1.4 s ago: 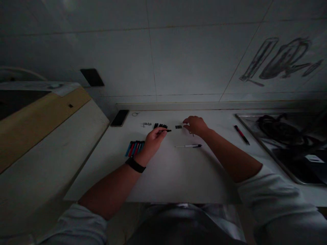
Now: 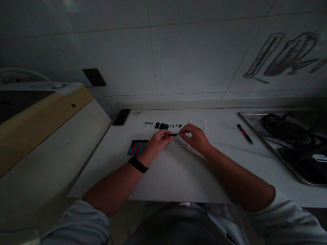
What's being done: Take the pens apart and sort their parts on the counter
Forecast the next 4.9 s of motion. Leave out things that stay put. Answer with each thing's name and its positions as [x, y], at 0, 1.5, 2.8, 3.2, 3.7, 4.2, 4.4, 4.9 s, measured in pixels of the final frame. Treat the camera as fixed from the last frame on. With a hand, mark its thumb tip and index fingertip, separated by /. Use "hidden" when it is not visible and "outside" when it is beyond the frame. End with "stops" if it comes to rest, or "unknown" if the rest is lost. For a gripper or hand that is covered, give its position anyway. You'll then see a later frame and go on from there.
white pen barrel with black clip: hidden [191, 134] [184, 138] stops
right hand: [180, 134]/[179, 134] [188, 135]/[186, 134] [182, 139]/[180, 138] stops

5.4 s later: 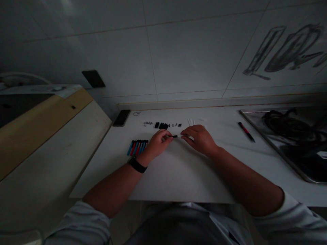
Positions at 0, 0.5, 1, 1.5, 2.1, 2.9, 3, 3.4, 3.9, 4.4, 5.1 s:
white pen barrel with black clip: [182, 136] [183, 130] [189, 129] [192, 128] [193, 127] [242, 115] [246, 119] [241, 130] [240, 131] [241, 131] [243, 132]
black pen grip section: [174, 136] [177, 138] [185, 140] [189, 140] [190, 138] [237, 125] [241, 129] [244, 139] [244, 139] hidden hidden
left hand: [172, 137]/[171, 137] [176, 142]/[172, 142] [173, 136]/[175, 139] [172, 135]/[175, 138] [172, 135]/[175, 139] [173, 137]/[175, 140] [172, 137]/[175, 140] [173, 138]/[175, 140] [173, 139]/[175, 141] stops
right hand: [183, 136]/[182, 134] [187, 127]/[190, 124] [191, 124]/[193, 119] [193, 122]/[195, 118] [195, 121]/[198, 117] [243, 109]/[248, 103] [245, 112]/[249, 108] [237, 125]/[239, 118] [241, 124]/[242, 121] [242, 129]/[237, 124] [241, 129]/[237, 124]

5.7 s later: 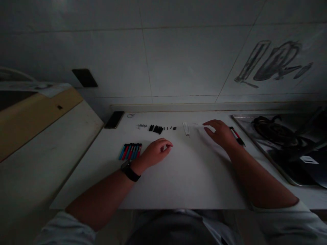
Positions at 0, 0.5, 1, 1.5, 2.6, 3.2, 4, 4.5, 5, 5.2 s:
left hand: [170, 149]/[173, 149] [175, 164]/[175, 164] [175, 163]/[175, 163] [174, 163]/[176, 164] [175, 163]/[175, 164] [175, 164]/[175, 164] [174, 162]/[175, 163] [174, 160]/[175, 160] [139, 137]/[140, 135] [139, 146]/[141, 139]
right hand: [206, 128]/[203, 126] [163, 133]/[164, 126] [162, 133]/[161, 125] [162, 132]/[160, 125] [168, 129]/[169, 127] [171, 130]/[172, 127] [179, 130]/[179, 128] [178, 130]/[177, 127] [179, 135]/[177, 129] [177, 137]/[175, 130]

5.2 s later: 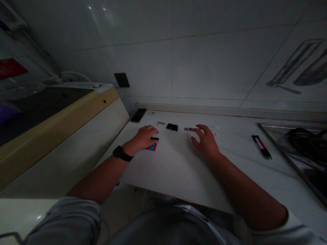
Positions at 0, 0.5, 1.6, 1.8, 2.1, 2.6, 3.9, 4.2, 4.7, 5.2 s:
red pen barrel with black clip: [155, 145] [163, 143] [181, 133] [182, 136] [182, 136] [184, 138] [186, 137] [183, 135] [187, 135] [196, 153]
left hand: [156, 140]/[159, 134] [164, 146]/[161, 145] [183, 134]/[181, 134] [184, 135]/[181, 136] [184, 136]/[181, 137] [185, 138]/[183, 139] [187, 143]/[186, 141] [187, 140]/[186, 138] [187, 140]/[186, 136] [165, 128]/[162, 121]
right hand: [193, 137]/[191, 130] [191, 138]/[189, 133] [191, 139]/[189, 137] [215, 127]/[213, 126] [224, 130]/[222, 126] [223, 129]/[222, 128] [191, 137]/[188, 135] [192, 137]/[190, 133] [192, 141]/[189, 136] [203, 155]/[198, 157]

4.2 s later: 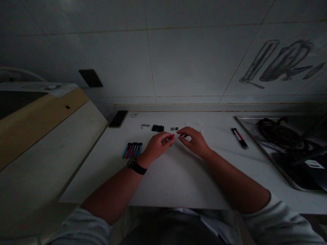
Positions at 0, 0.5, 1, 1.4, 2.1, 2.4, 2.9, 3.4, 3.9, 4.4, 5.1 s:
red pen barrel with black clip: [170, 139] [173, 138] [185, 156] stops
black pen grip section: hidden hidden [163, 129] [163, 129] [163, 129] [165, 130] [170, 129] [176, 135] stops
small silver pen tip: hidden hidden hidden hidden hidden hidden [156, 128] [166, 135] stops
left hand: [174, 141]/[173, 140] [174, 142]/[172, 138] [150, 131]/[147, 124] [145, 132]/[143, 128] [155, 131]/[155, 131] [154, 129]/[154, 129] [157, 129]/[157, 129] [167, 136]/[167, 134] [169, 138]/[169, 137] [169, 135]/[169, 141] [168, 136]/[168, 135]
right hand: [179, 138]/[176, 134] [179, 142]/[175, 137] [191, 155]/[187, 158] [184, 152]/[182, 149] [170, 133]/[163, 128] [170, 130]/[165, 129] [171, 131]/[169, 129] [178, 136]/[175, 135] [177, 137]/[175, 135] stops

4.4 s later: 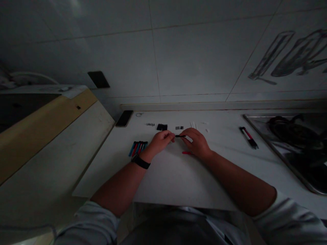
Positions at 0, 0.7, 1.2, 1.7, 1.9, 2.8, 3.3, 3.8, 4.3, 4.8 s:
thin white pen refill: hidden hidden hidden hidden hidden hidden hidden [191, 130] [185, 133] [183, 135]
right hand: [182, 137]/[179, 136] [182, 137]/[181, 136] [182, 139]/[181, 135] [182, 139]/[181, 136] [182, 139]/[179, 137] [187, 132]/[184, 130] [193, 133]/[188, 129] [194, 132]/[189, 131] [188, 135]/[183, 134] [183, 134]/[184, 133]

